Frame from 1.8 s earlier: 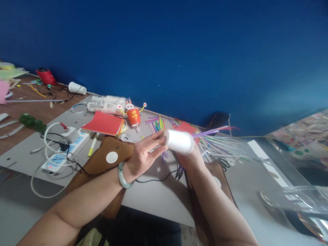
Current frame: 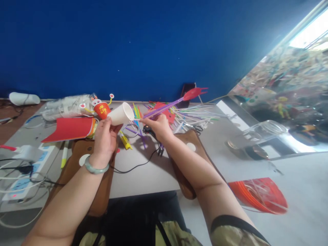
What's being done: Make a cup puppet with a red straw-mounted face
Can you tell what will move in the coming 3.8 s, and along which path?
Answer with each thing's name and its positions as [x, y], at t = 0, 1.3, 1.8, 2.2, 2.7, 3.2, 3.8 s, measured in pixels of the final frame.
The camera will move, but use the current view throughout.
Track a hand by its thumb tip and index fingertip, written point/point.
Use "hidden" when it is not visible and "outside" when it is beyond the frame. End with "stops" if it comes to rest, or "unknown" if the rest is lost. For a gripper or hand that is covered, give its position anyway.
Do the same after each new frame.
white paper cup: [121, 114] [118, 124] [118, 122] [123, 126] [126, 130] [128, 128] [135, 125]
long purple straw with red paper face: [173, 104] [166, 119] stops
short purple straw: hidden [141, 135] [147, 129] [133, 133] [132, 129] [132, 129] hidden
left hand: [110, 116]/[112, 117] [105, 118]/[112, 118] [105, 118]/[111, 115] [108, 120]/[114, 119] [116, 121]/[121, 121] [119, 120]/[123, 120] [122, 128]/[122, 118]
right hand: [140, 121]/[143, 117] [141, 134]/[142, 131] [157, 131]/[154, 132] [147, 138]/[146, 140] [141, 135]/[139, 139] [140, 135]/[138, 136] [132, 130]/[130, 131]

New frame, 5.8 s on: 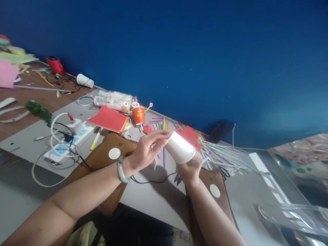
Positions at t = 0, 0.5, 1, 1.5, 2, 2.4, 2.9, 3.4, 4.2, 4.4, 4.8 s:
white paper cup: [180, 148] [180, 149] [179, 146] [176, 145] [153, 126] [155, 128] stops
short purple straw: hidden hidden hidden hidden [166, 147] [167, 160] stops
short white straw: hidden hidden hidden hidden hidden hidden [182, 122] [191, 123] [193, 115] [191, 113] [184, 118]
blue straw: hidden hidden hidden hidden hidden hidden hidden [184, 127] [187, 119] [183, 123] [174, 131]
left hand: [167, 142]/[173, 137] [167, 143]/[174, 135] [167, 142]/[173, 136] [168, 144]/[169, 139] [150, 121]/[146, 124] stops
right hand: [172, 151]/[176, 154] [176, 153]/[178, 160] [175, 149]/[173, 150] [169, 147]/[168, 145] [169, 146]/[168, 146] [186, 129]/[186, 130] [182, 124]/[183, 125] [186, 125]/[188, 124] [190, 114]/[193, 116] [189, 114]/[192, 117] [183, 120]/[184, 124]

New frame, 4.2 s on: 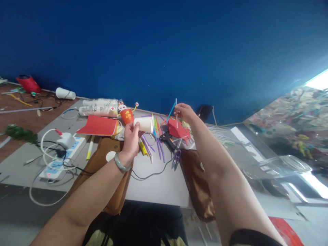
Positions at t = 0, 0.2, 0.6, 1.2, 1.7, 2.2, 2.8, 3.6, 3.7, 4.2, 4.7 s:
white paper cup: [143, 124] [144, 124] [144, 124] [148, 126] [148, 127] [153, 132] [156, 138] [160, 136] [161, 138] [164, 142] [165, 139]
short white straw: [176, 107] [173, 105] [169, 110] [155, 137] [162, 134] [164, 137] [167, 140] hidden hidden hidden hidden
blue straw: [172, 111] [169, 116] [162, 124] stops
left hand: [138, 121]/[137, 123] [139, 121]/[137, 123] [139, 120]/[137, 123] [143, 122]/[139, 124] [142, 122]/[145, 121] [145, 124]/[148, 124] [151, 128]/[154, 129] [156, 132]/[153, 132] [156, 135]/[153, 132] [159, 139]/[159, 133] [160, 139]/[159, 131]
right hand: [173, 106]/[176, 107] [172, 106]/[176, 108] [169, 113]/[170, 116] [157, 140]/[154, 139] [167, 142]/[160, 135] [175, 147]/[168, 145] [174, 148]/[167, 147] [167, 146]/[162, 146] [167, 145]/[163, 147] [163, 148]/[159, 149] [168, 146]/[163, 146]

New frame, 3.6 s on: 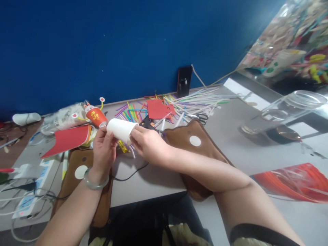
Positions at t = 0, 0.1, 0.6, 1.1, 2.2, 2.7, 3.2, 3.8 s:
white paper cup: [122, 131] [124, 132] [132, 135] [133, 131] [131, 133] [134, 132] stops
left hand: [111, 130]/[114, 129] [113, 132]/[114, 128] [120, 136]/[120, 127] [121, 135]/[120, 125] [123, 134]/[123, 128] [125, 135]/[124, 129] [123, 133]/[124, 130] [123, 133]/[124, 130]
right hand: [135, 139]/[132, 139] [134, 138]/[131, 141] [136, 141]/[133, 143] [142, 135]/[139, 137] [127, 135]/[126, 136] [138, 133]/[135, 136] [135, 133]/[135, 132] [132, 136]/[135, 134]

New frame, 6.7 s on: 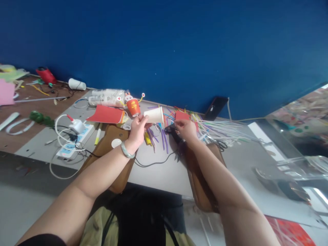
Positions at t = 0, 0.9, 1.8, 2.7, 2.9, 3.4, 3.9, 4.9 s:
white paper cup: [154, 115] [154, 117] [156, 120] [165, 129] [162, 132] [154, 124] [156, 126] [161, 134]
small purple-handled snips: [180, 152] [180, 152] hidden [178, 127] [177, 129] [171, 133] [172, 135] [174, 138]
left hand: [149, 114]/[148, 116] [156, 121]/[146, 112] [154, 125]/[152, 111] [167, 137]/[170, 123] [168, 137]/[168, 122] [161, 128]/[160, 118] [161, 131]/[161, 119] [164, 138]/[169, 129]
right hand: [176, 125]/[174, 122] [182, 147]/[178, 149] unknown

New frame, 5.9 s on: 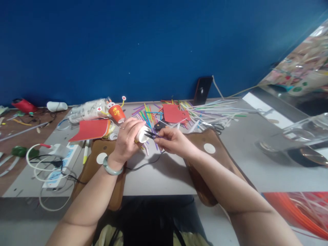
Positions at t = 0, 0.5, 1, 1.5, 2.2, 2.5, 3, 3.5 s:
small purple-handled snips: [153, 135] [154, 142] [155, 139] [149, 138] [163, 136] [162, 137] [156, 149] [159, 154]
left hand: [148, 137]/[147, 122] [148, 147]/[152, 131] [147, 140]/[150, 124] [143, 139]/[138, 118] [150, 142]/[142, 126] [151, 142]/[150, 132] [153, 141]/[129, 114] [135, 132]/[151, 124]
right hand: [153, 139]/[159, 143] [162, 139]/[159, 141] [157, 141]/[158, 144] [151, 139]/[152, 145] [151, 144]/[159, 143] [154, 141]/[159, 142] [161, 147]/[157, 140] [157, 152]/[156, 144]

